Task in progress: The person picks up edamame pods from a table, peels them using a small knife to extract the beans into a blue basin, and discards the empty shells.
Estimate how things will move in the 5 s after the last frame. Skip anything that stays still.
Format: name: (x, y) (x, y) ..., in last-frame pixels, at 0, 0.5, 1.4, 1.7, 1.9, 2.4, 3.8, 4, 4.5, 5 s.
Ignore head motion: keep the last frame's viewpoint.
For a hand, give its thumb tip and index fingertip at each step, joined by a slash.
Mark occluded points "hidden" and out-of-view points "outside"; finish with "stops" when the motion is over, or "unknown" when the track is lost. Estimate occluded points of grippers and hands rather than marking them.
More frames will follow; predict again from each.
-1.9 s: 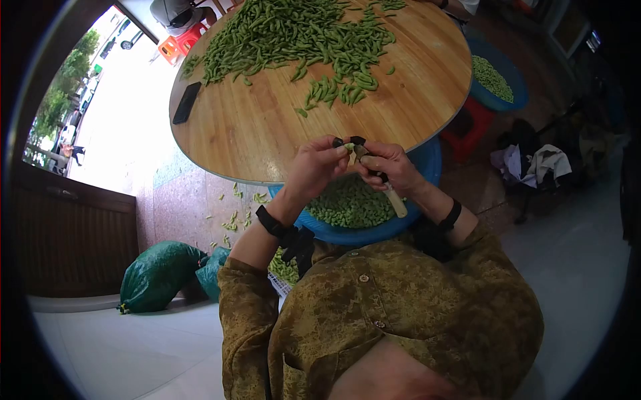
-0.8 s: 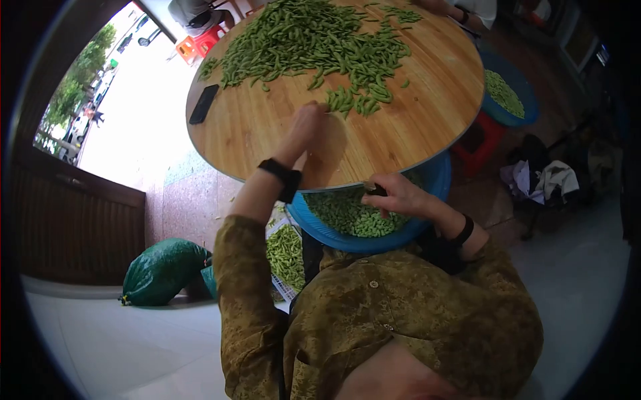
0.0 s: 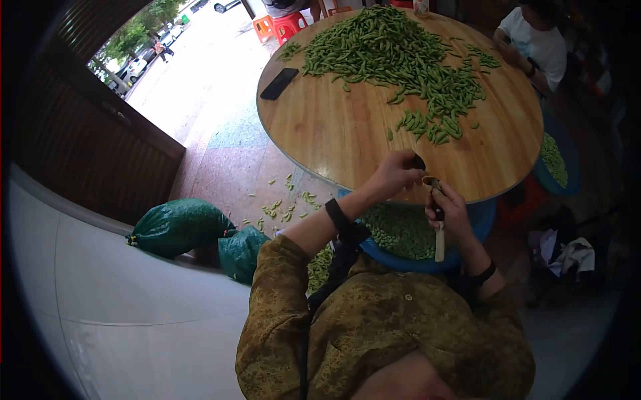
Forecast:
green edamame pod: (420, 173) (424, 183) (420, 190) (418, 194) (421, 192) (427, 201) hidden hidden hidden hidden
green edamame pod: (389, 134) (389, 134) (389, 134) (389, 134) (389, 134) (389, 134) (389, 134) (392, 135) (395, 151) (416, 183)
left hand: (422, 173)/(421, 170) (422, 179)/(419, 182) (418, 192)/(415, 191) (415, 198)/(412, 199) (416, 195)/(412, 196) (420, 198)/(422, 199) (387, 130)/(393, 126) (391, 138)/(393, 131) (396, 151)/(393, 149) (414, 181)/(412, 186)
right hand: (435, 192)/(426, 185) (430, 195)/(424, 194) (431, 203)/(417, 194) (431, 206)/(416, 198) (433, 203)/(419, 199) (433, 211)/(425, 202) (428, 216)/(424, 209) (428, 213)/(423, 207) (437, 195)/(428, 187) (428, 197)/(416, 181)

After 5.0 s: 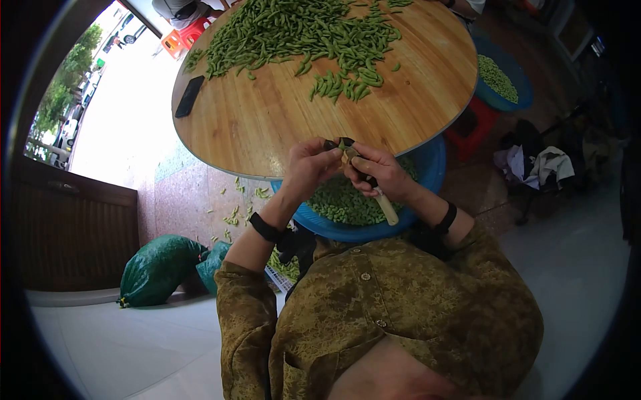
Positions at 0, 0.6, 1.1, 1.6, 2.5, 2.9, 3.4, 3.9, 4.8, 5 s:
small knife with pale handle: (376, 190) (387, 187) (394, 190) (395, 182) (380, 185) (388, 182) (396, 189) (392, 168) (384, 172) (375, 174)
green edamame pod: (343, 149) (349, 156) (348, 171) hidden hidden hidden hidden hidden hidden hidden
green edamame pod: hidden hidden hidden (305, 103) (345, 142) (349, 144) (356, 149) (364, 157) (358, 180) (362, 181)
left hand: (337, 149)/(337, 154) (339, 154)/(343, 151) (341, 172)/(343, 172) (309, 109)/(303, 104) (339, 141)/(342, 144) (342, 142)/(351, 138) (353, 154)/(348, 158) (360, 162)/(357, 169) (354, 188)/(358, 181) (361, 185)/(360, 180)
right hand: (356, 161)/(339, 147) (367, 162)/(352, 159) (374, 176)/(353, 158) (370, 167)/(371, 174) (360, 157)/(343, 141) (368, 154)/(352, 146) (376, 156)/(356, 147) (371, 157)/(372, 148) (380, 175)/(384, 162) (371, 180)/(375, 165)

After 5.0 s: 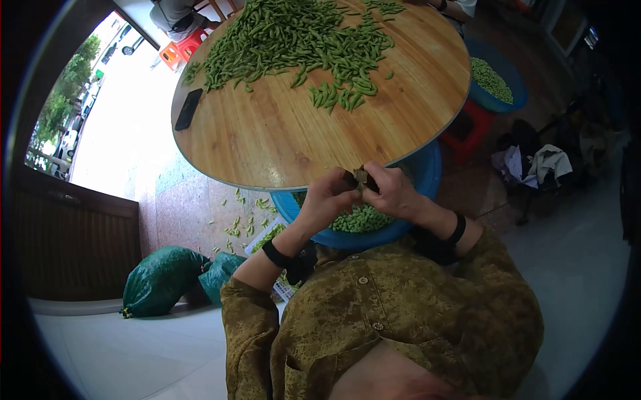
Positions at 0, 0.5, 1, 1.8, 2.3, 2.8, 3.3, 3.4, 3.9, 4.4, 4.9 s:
small knife with pale handle: (371, 182) (397, 114) (392, 138) (380, 190) (383, 199) (385, 201) (381, 206) (390, 203) (389, 197) (372, 194) (374, 198)
bunch of edamame pods: (342, 95) (342, 95) (340, 98) (329, 124) stops
green edamame pod: hidden hidden hidden (345, 149) (346, 157) (346, 168) (338, 165) (302, 176) hidden hidden hidden
green edamame pod: hidden hidden hidden hidden hidden hidden hidden hidden (305, 131) (337, 156) (339, 163)
left hand: (357, 193)/(356, 188) (294, 133)/(295, 126) (321, 87)/(316, 84) (334, 156)/(340, 148) (339, 165)/(344, 154) (335, 172)/(346, 162) (333, 176)/(329, 175) (305, 185)/(300, 178) (306, 139)/(301, 133) (334, 162)/(335, 159) (336, 167)/(335, 158)
right hand: (367, 188)/(370, 173) (389, 114)/(392, 110) (358, 94)/(358, 87) (362, 158)/(344, 153) (365, 166)/(348, 163) (367, 174)/(354, 175) (360, 172)/(348, 173) (366, 175)/(351, 176) (367, 168)/(352, 163) (353, 166)/(340, 162) (355, 172)/(344, 175)

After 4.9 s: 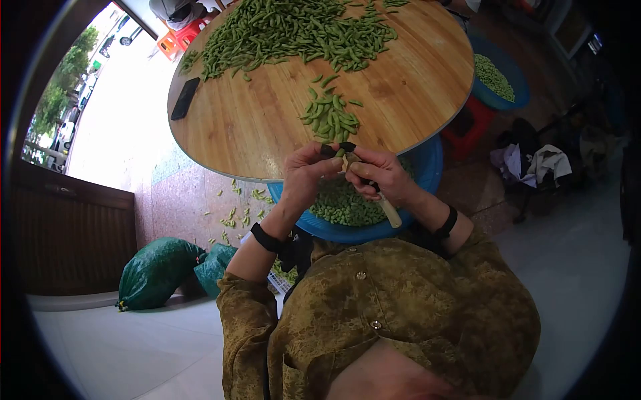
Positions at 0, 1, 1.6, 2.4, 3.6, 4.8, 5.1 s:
small knife with pale handle: (376, 192) (374, 166) (368, 180) (366, 186) (383, 206) (393, 187) (388, 176)
green edamame pod: (340, 155) (351, 160) (355, 180) (357, 187) hidden hidden hidden
green edamame pod: hidden hidden hidden hidden (317, 125) (357, 149) (360, 160)
left hand: (337, 159)/(336, 149) (344, 166)/(346, 176) (349, 183)/(348, 184) (355, 191)/(358, 183) (325, 142)/(320, 136) (349, 147)/(356, 145) (353, 151)/(356, 153)
right hand: (356, 165)/(345, 167) (358, 168)/(359, 157) (363, 187)/(364, 170) (363, 193)/(366, 177) (363, 177)/(353, 177) (373, 161)/(365, 165) (371, 173)/(362, 157)

